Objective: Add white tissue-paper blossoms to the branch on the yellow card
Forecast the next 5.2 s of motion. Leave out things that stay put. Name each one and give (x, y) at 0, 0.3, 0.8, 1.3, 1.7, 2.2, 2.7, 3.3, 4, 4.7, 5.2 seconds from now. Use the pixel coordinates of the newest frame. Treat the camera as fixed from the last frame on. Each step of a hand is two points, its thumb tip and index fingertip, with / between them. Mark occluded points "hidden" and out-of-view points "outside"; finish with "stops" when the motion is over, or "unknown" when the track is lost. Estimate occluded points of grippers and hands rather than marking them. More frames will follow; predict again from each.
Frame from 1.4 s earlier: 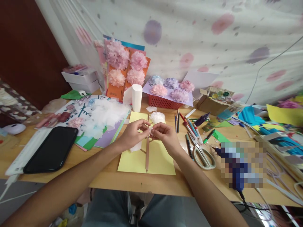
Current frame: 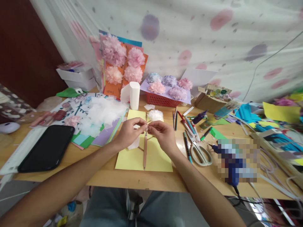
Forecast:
wooden pencil: (145, 152) (145, 152) (145, 152) (146, 151) (179, 117) (170, 120) (167, 123) (167, 123) (168, 124) (175, 123) (144, 150)
white tissue-paper piece: (146, 128) (149, 126) (145, 126) (150, 129) (153, 127) (154, 126) (155, 125) (154, 125) (154, 125) (154, 124) hidden
left hand: (148, 126)/(148, 127) (150, 128)/(150, 126) (149, 124)/(146, 126) (152, 130)/(150, 133) (153, 129)/(153, 131) (153, 128)/(153, 130) (153, 128)/(152, 131) (152, 128)/(152, 130) (152, 128)/(153, 129) (152, 126)/(151, 130) (120, 105)/(122, 106)
right hand: (148, 127)/(148, 127) (150, 127)/(149, 129) (157, 130)/(153, 130) (145, 169)/(148, 167) (182, 116)/(182, 120) (169, 120)/(169, 122) (166, 122)/(165, 124) (167, 123)/(166, 125) (168, 123)/(167, 125) (177, 122)/(176, 125) (151, 158)/(145, 159)

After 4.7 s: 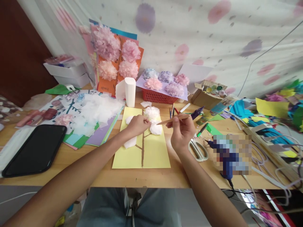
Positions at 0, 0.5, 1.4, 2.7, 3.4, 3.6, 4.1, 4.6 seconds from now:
wooden pencil: (172, 120) (141, 149) stops
white tissue-paper piece: hidden hidden (98, 108) (145, 122) stops
left hand: (150, 123)/(148, 127) (115, 102)/(118, 103) (97, 105)/(98, 106) (146, 123)/(144, 123) (145, 121)/(143, 120) (144, 121)/(143, 120) (145, 121)/(144, 123) (146, 123)/(145, 121)
right hand: (174, 118)/(173, 122) (148, 156)/(142, 157) (148, 126)/(143, 125) (147, 123)/(148, 122) (148, 121)/(147, 121) (149, 122)/(147, 122) (150, 125)/(146, 126) (145, 123)/(146, 126)

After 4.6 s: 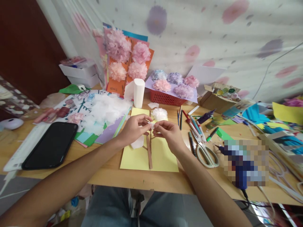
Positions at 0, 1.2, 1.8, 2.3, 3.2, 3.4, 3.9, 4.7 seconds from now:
wooden pencil: (149, 151) (149, 151) (149, 151) (149, 151) (148, 148) (152, 152) (191, 126) (182, 123)
white tissue-paper piece: (152, 125) (154, 124) (154, 127) (155, 126) (156, 124) (162, 125) (170, 124) (167, 122)
left hand: (155, 125)/(153, 123) (157, 124)/(158, 123) (157, 125)/(156, 129) (157, 124)/(154, 128) (157, 126)/(155, 128) (161, 127)/(160, 128) (169, 125)/(168, 126) (164, 126)/(165, 125)
right hand: (154, 125)/(154, 127) (157, 125)/(152, 122) (155, 126)/(154, 127) (155, 125)/(156, 128) (150, 164)/(150, 162) (151, 169)/(154, 170) (195, 123)/(196, 127) (183, 124)/(184, 126)

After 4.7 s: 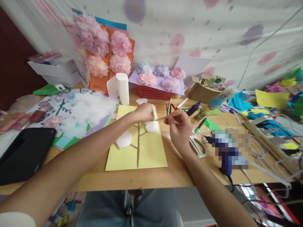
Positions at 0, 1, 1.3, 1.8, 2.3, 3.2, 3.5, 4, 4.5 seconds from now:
wooden pencil: (168, 117) (166, 117) (172, 118) (175, 117) (176, 119) (172, 119) (169, 118) stops
white tissue-paper piece: (155, 117) (155, 117) (144, 101) (149, 116) (156, 118) stops
left hand: (152, 121)/(154, 121) (153, 117)/(154, 119) (143, 104)/(143, 108) (147, 119)/(150, 118) (154, 118)/(153, 120) (151, 117)/(152, 119) stops
right hand: (169, 117)/(171, 120) (167, 118)/(167, 120) (175, 117)/(175, 121) (179, 117)/(178, 120) (179, 119)/(178, 120) (175, 119)/(175, 121) (170, 119)/(170, 121) stops

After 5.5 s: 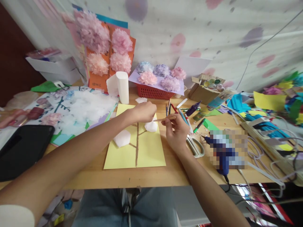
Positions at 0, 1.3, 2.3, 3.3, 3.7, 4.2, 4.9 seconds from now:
wooden pencil: (165, 119) (171, 119) (165, 120) (166, 121) (169, 122) (139, 147) (143, 155)
left hand: (149, 118)/(149, 119) (152, 120)/(154, 119) (150, 115)/(151, 119) (146, 109)/(144, 115) (136, 115)/(136, 119) (107, 115)/(110, 118) (99, 111)/(99, 111)
right hand: (167, 120)/(166, 121) (173, 120)/(172, 123) (167, 122)/(166, 121) (169, 120)/(168, 121) (172, 122)/(170, 126) (145, 154)/(140, 156) (135, 134)/(130, 136)

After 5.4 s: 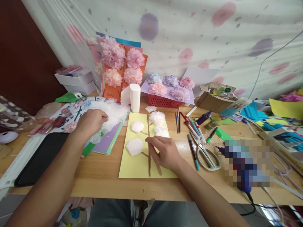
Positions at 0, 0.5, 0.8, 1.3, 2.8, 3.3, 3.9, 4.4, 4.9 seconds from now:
white tissue-paper piece: hidden hidden hidden (110, 106) (157, 137) (135, 135) (131, 126) (155, 137) (158, 139)
white tissue-paper piece: hidden hidden hidden hidden (154, 137) (111, 98) (112, 106) hidden hidden
left hand: (107, 119)/(107, 119) (104, 112)/(105, 114) (105, 107)/(105, 108) (111, 105)/(112, 105) (160, 134)/(157, 138) (112, 95)/(115, 96) (116, 111)/(114, 103) (151, 122)/(157, 132) (162, 140)/(158, 136)
right hand: (153, 144)/(147, 145) (152, 145)/(146, 146) (152, 145)/(146, 147) (160, 139)/(154, 137) (158, 137)/(158, 140) (136, 134)/(138, 137) (131, 118)/(136, 130) (156, 137)/(154, 132) (160, 135)/(155, 133)

